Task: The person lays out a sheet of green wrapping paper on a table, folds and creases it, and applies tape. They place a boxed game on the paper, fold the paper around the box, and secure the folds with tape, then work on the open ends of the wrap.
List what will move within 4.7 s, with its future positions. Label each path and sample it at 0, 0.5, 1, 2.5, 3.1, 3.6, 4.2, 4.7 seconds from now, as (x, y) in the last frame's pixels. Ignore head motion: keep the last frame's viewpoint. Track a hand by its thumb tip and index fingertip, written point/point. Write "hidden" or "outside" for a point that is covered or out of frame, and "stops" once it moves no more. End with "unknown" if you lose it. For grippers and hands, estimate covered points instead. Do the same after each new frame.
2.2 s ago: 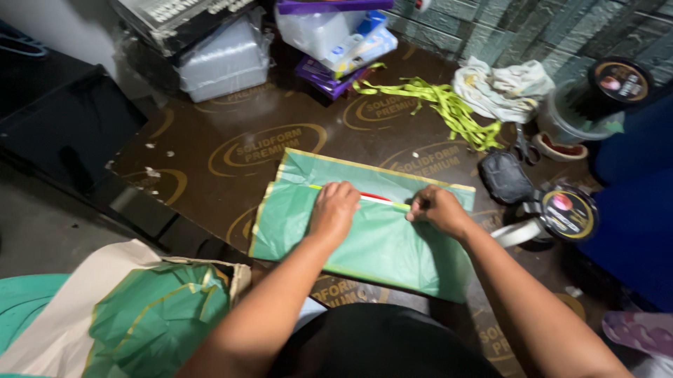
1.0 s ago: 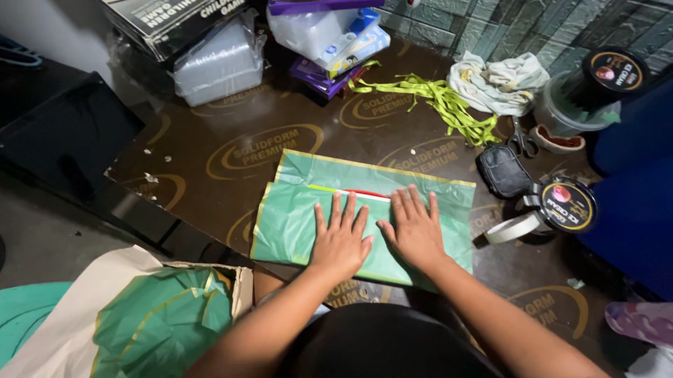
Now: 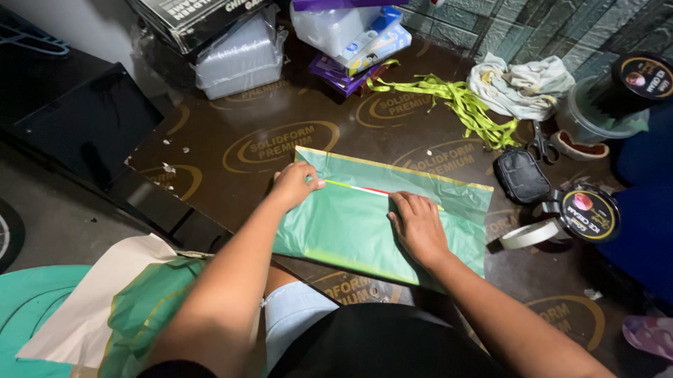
left hand: (323, 184)/(314, 183) (372, 203)/(371, 191) (371, 196)/(367, 191) (382, 219)/(381, 199) (381, 218)/(379, 210) (384, 217)/(379, 213) (336, 184)/(343, 180) (327, 194)/(339, 187)
right hand: (389, 217)/(392, 195) (391, 212)/(396, 194) (396, 204)/(403, 198) (396, 217)/(390, 206) (454, 207)/(452, 202) (427, 220)/(421, 197) (380, 239)/(387, 205) (380, 238)/(387, 204)

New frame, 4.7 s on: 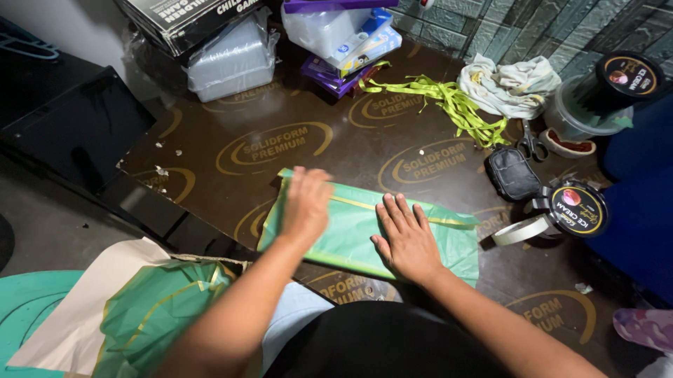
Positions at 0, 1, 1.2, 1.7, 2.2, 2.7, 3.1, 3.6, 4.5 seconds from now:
green wrapping paper with gold edges: (367, 229) (372, 231) (370, 233) (379, 218) (400, 211) (397, 205) stops
small piece of clear tape: hidden hidden hidden hidden hidden hidden hidden (551, 198) (421, 186)
left hand: (321, 196)/(332, 188) (357, 211)/(363, 206) (359, 211)/(363, 207) (364, 202)/(365, 200) (402, 218)/(390, 203) stops
right hand: (374, 238)/(380, 204) (374, 283)/(371, 221) (372, 280)/(374, 220) (398, 261)/(387, 200) (438, 246)/(428, 210) (549, 207)/(537, 192) (547, 209)/(540, 199) (551, 210)/(552, 203) (427, 184)/(426, 180)

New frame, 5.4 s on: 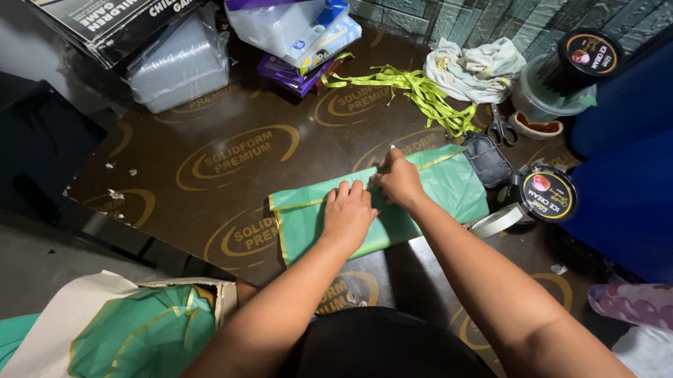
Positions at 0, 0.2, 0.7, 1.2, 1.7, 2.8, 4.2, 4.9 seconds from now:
green wrapping paper with gold edges: (379, 203) (379, 204) (379, 203) (379, 205) (378, 204) (377, 209) (339, 208) (351, 230)
left hand: (377, 215)/(365, 202) (376, 214)/(366, 202) (379, 214)/(366, 201) (379, 215)/(367, 198) (379, 215)/(366, 196) (378, 262)/(374, 208) (322, 191)/(332, 166) (331, 225)/(325, 195)
right hand: (373, 178)/(384, 166) (375, 179)/(386, 167) (376, 186)/(391, 171) (370, 182)/(400, 172) (371, 189)/(397, 181) (389, 183)/(399, 180) (391, 244)/(372, 230) (398, 210)/(432, 198)

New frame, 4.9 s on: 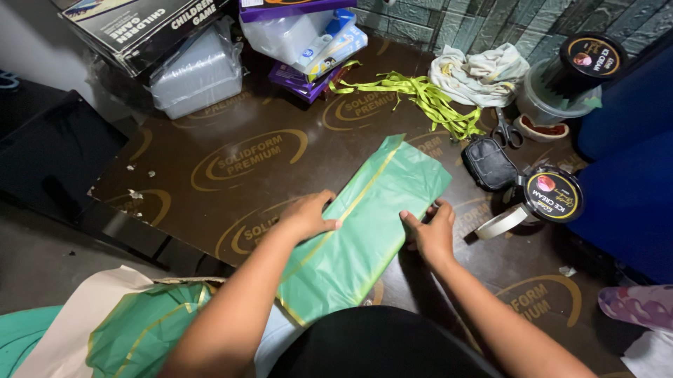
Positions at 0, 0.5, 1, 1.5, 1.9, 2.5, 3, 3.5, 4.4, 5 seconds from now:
green wrapping paper with gold edges: (357, 231) (359, 233) (359, 232) (339, 240) (340, 250) (341, 252) (346, 248) (347, 246) (348, 246) (339, 248)
left hand: (338, 225)/(332, 196) (343, 219)/(349, 177) (351, 213)/(348, 178) (336, 215)/(343, 179) (347, 204)/(347, 176) (375, 194)/(368, 175) (371, 184)/(371, 181) (362, 176)/(364, 172) (363, 181)/(366, 177) (351, 174)/(364, 176)
right hand: (403, 212)/(437, 200) (413, 203)/(426, 208) (415, 198)/(423, 193) (401, 221)/(408, 219) (415, 229)/(434, 224) (422, 201)/(425, 204) (399, 163)/(405, 177) (389, 165)/(393, 159) (422, 223)/(434, 219) (405, 222)/(418, 212)

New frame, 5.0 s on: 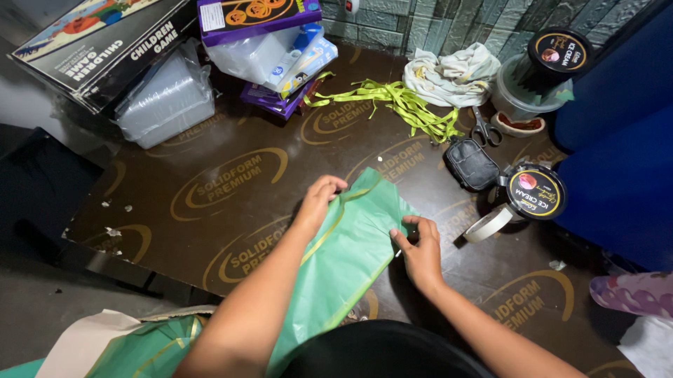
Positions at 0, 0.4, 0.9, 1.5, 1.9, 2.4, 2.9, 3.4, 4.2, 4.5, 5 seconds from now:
green wrapping paper with gold edges: (329, 265) (331, 266) (334, 263) (342, 254) (342, 257) (334, 262) stops
left hand: (335, 188)/(347, 189) (353, 200)/(357, 195) (343, 188)/(350, 189) (334, 184)/(343, 180) (344, 191)/(351, 187) (358, 196)/(356, 180) (361, 223)/(362, 203) (372, 227)/(369, 206) (371, 220)/(373, 197) (366, 215)/(367, 191) (361, 206)/(352, 186)
right hand: (393, 232)/(405, 221) (406, 223)/(415, 204) (422, 206)/(423, 206) (372, 177)/(370, 163) (389, 171)/(389, 160) (409, 223)/(422, 211) (412, 209)/(416, 209) (372, 224)/(373, 204) (398, 237)/(405, 216) (420, 232)/(427, 226) (409, 222)/(431, 210)

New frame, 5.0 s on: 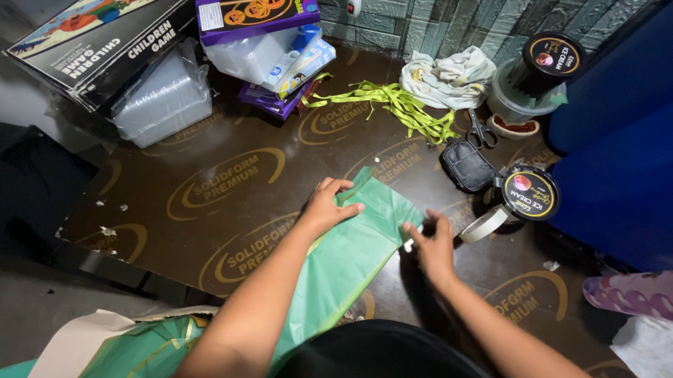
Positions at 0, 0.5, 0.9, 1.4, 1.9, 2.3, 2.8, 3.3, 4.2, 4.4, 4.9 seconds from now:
left hand: (359, 208)/(350, 189) (358, 204)/(348, 186) (357, 203)/(349, 185) (357, 201)/(349, 181) (356, 200)/(349, 182) (355, 201)/(350, 183) (345, 191)/(350, 188) (355, 203)/(356, 188) (373, 176)/(372, 173) (351, 175)/(351, 171) (352, 194)/(349, 187)
right hand: (407, 225)/(429, 212) (407, 176)/(400, 185) (369, 176)/(363, 188) (375, 187)/(369, 183) (376, 182)/(366, 188) (409, 157)/(401, 155) (396, 240)/(406, 228) (391, 230)/(406, 215) (400, 195)/(399, 196) (404, 194)/(404, 192) (408, 217)/(419, 216)

